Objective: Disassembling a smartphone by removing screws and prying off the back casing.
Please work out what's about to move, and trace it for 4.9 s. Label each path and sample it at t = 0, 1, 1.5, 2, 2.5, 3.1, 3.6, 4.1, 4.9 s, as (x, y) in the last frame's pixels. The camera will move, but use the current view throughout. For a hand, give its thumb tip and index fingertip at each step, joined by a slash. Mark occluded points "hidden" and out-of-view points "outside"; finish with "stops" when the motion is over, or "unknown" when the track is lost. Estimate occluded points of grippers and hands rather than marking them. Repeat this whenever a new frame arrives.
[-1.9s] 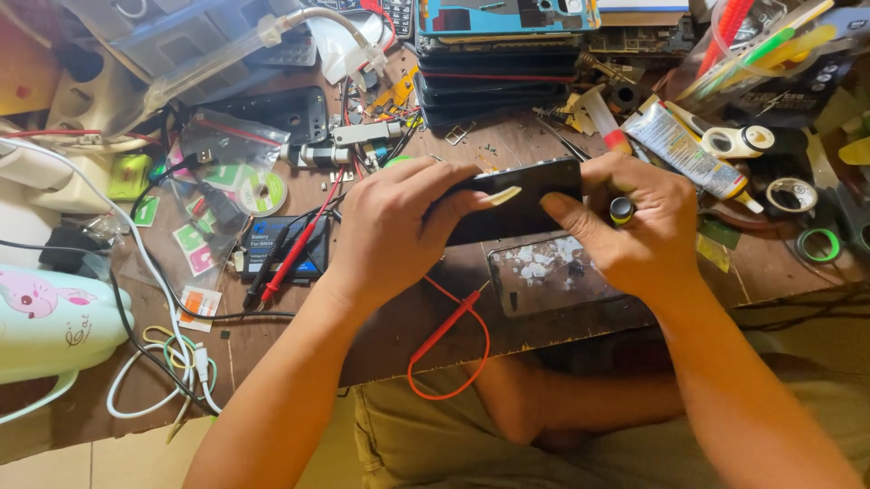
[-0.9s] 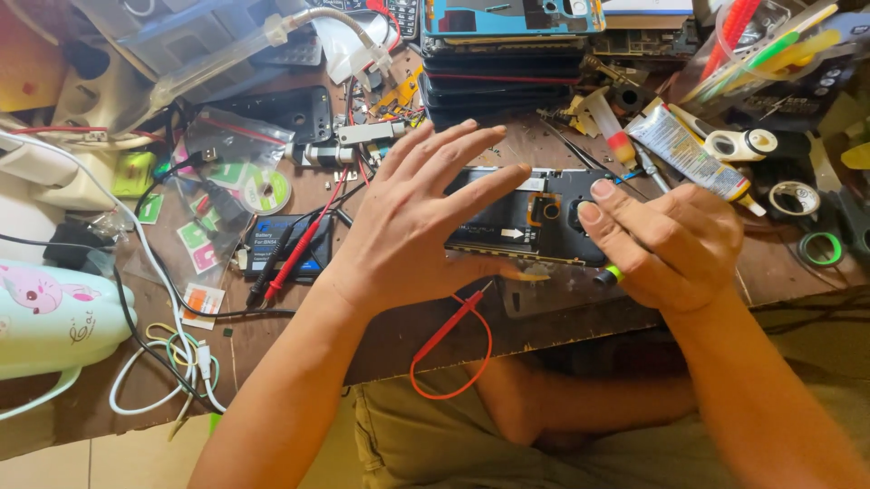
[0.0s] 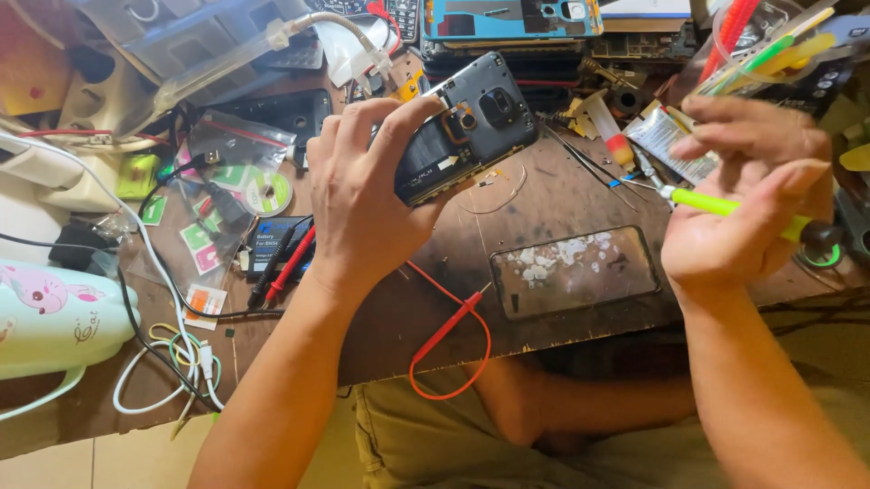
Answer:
black smartphone with exposed back: (442, 147) (482, 234) (480, 234) (481, 235) (485, 228) (485, 222) stops
lime green precision screwdriver: (727, 209) (579, 113) (568, 112) (572, 114) (588, 112) (610, 110) (616, 110) (621, 111) (601, 130)
left hand: (466, 182)/(436, 103) (496, 287)/(510, 204) (498, 287)/(509, 201) (498, 287)/(510, 204) (504, 283)/(512, 197) (506, 274)/(507, 191) (505, 265)/(508, 188) (507, 269)/(512, 189) (504, 242)/(507, 185)
right hand: (795, 169)/(716, 144) (528, 126)/(543, 113) (518, 131)/(531, 117) (525, 129)/(540, 115) (540, 123)/(557, 110) (560, 116)/(582, 104) (566, 113)/(588, 104) (570, 117)/(591, 107) (553, 141)/(571, 120)

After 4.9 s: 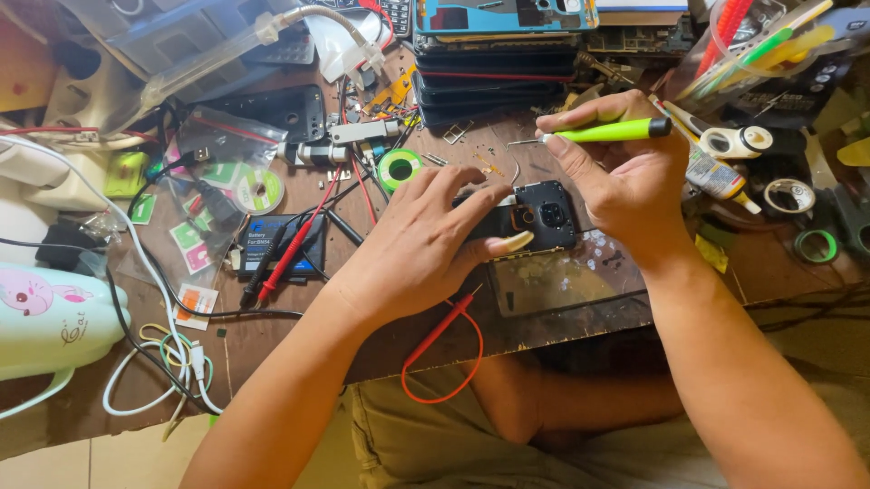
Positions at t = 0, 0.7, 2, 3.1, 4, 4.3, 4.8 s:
black smartphone with exposed back: (488, 224) (490, 227) (497, 224) (495, 226) (496, 227) (501, 224) (507, 223)
lime green precision screwdriver: (598, 133) (578, 144) (613, 150) (606, 155) (546, 142) (551, 133) (538, 150)
left hand: (502, 245)/(506, 188) (518, 229)/(505, 160) (518, 258)/(527, 198) (518, 253)/(525, 202) (520, 253)/(527, 201) stops
right hand: (550, 144)/(568, 124) (535, 155)/(553, 139) (575, 170)/(628, 123) (568, 180)/(618, 126) (528, 156)/(565, 87) (520, 131)/(583, 107) (525, 133)/(570, 119)

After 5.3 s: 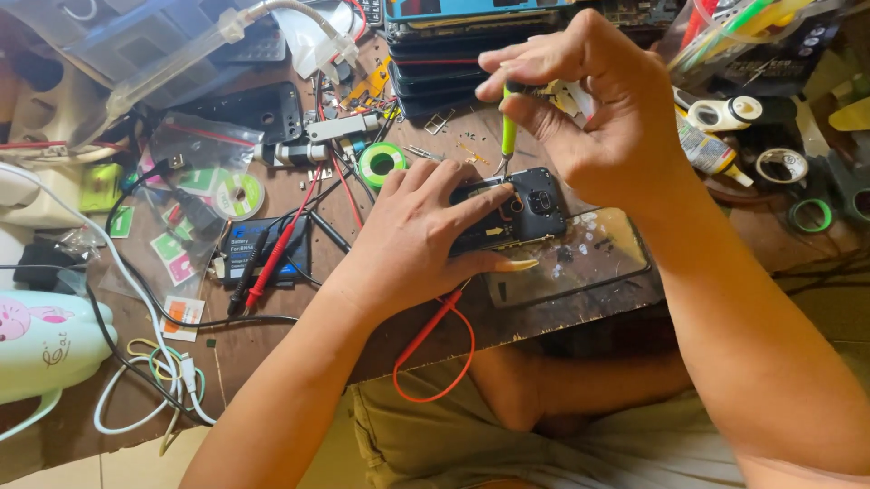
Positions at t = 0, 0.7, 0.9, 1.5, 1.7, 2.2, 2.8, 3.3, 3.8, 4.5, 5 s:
black smartphone with exposed back: (483, 215) (481, 214) (480, 217) (483, 216) (482, 215) (480, 211) (482, 213) (483, 195) (411, 133) (485, 136) (487, 149)
lime green precision screwdriver: (510, 128) (521, 116) (519, 128) (519, 118) (599, 76) (561, 153) (559, 171) stops
left hand: (504, 262)/(511, 186) (505, 258)/(511, 185) (506, 261)/(510, 185) (506, 262)/(511, 184) (504, 260)/(508, 184) (496, 249)/(507, 182) (499, 255)/(497, 184) (483, 243)/(476, 156) (439, 161)/(406, 100) (457, 177)/(417, 95) (457, 172)/(457, 132)
right hand: (502, 115)/(539, 89) (499, 120)/(557, 85) (502, 121)/(557, 85) (510, 123)/(543, 69) (579, 82)/(652, 11) (544, 156)/(544, 111) (533, 202)/(532, 144) (561, 156)/(556, 95) (463, 209)/(467, 124) (539, 139)/(540, 121) (513, 152)/(540, 116)

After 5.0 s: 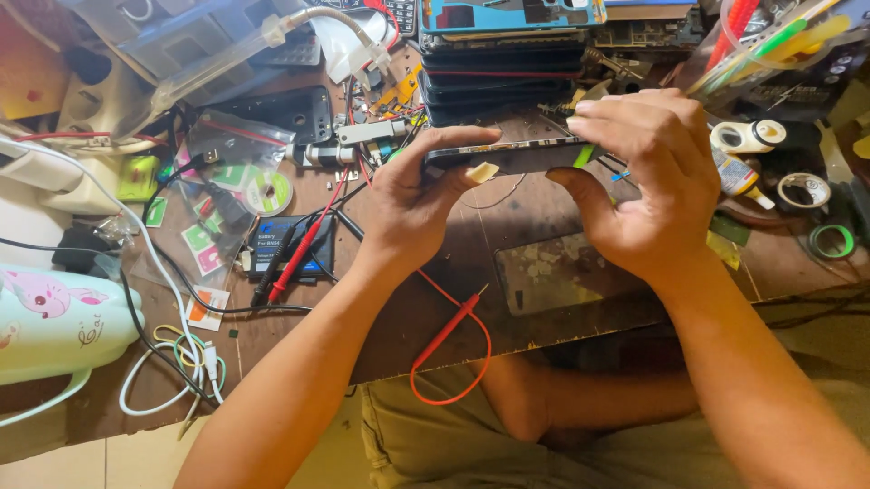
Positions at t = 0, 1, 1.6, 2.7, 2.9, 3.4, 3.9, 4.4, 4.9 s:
black smartphone with exposed back: (517, 155) (526, 172) (524, 173) (514, 166) (502, 159) (500, 160) (500, 160) (498, 163) (509, 170)
left hand: (484, 175)/(488, 137) (505, 209)/(506, 163) (505, 210)/(506, 163) (483, 169)/(487, 144) (463, 150)/(466, 148) (479, 161)/(469, 126) (474, 154)/(466, 125) (395, 122)/(452, 148) (460, 149)/(463, 144)
right hand: (543, 159)/(573, 125) (547, 178)/(570, 198) (552, 173)/(568, 193) (541, 147)/(574, 160) (586, 124)/(621, 123) (574, 132)/(577, 126) (574, 135)/(577, 129) (572, 138)/(575, 131) (536, 176)/(554, 133)

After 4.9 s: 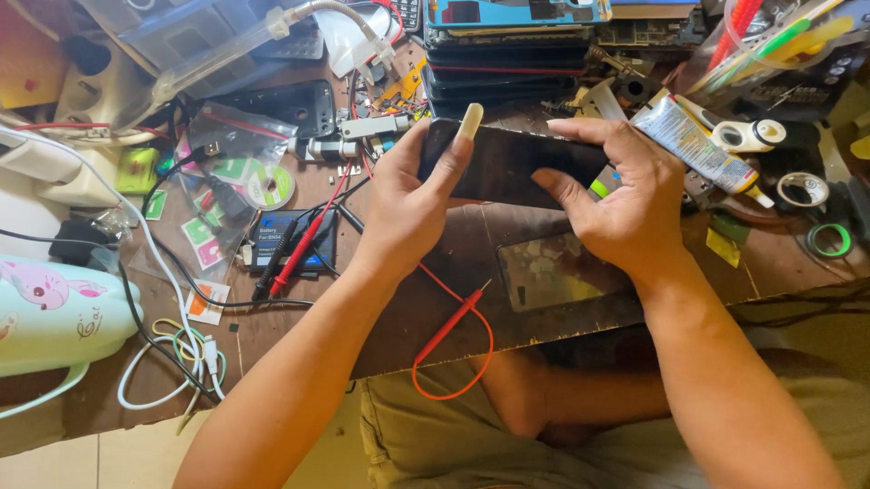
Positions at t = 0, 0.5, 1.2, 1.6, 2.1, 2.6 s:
black smartphone with exposed back: (514, 166) (525, 144) (487, 157) (463, 164) (493, 219) (514, 188)
left hand: (465, 144)/(468, 140) (481, 158)/(439, 94) (483, 164)/(488, 111) (475, 174)/(489, 144) (509, 242)/(521, 200) (485, 182)/(468, 157)
right hand: (541, 173)/(560, 129) (559, 161)/(582, 149) (524, 196)/(508, 192) (533, 231)/(541, 173) (571, 167)/(574, 120) (565, 140)/(561, 107)

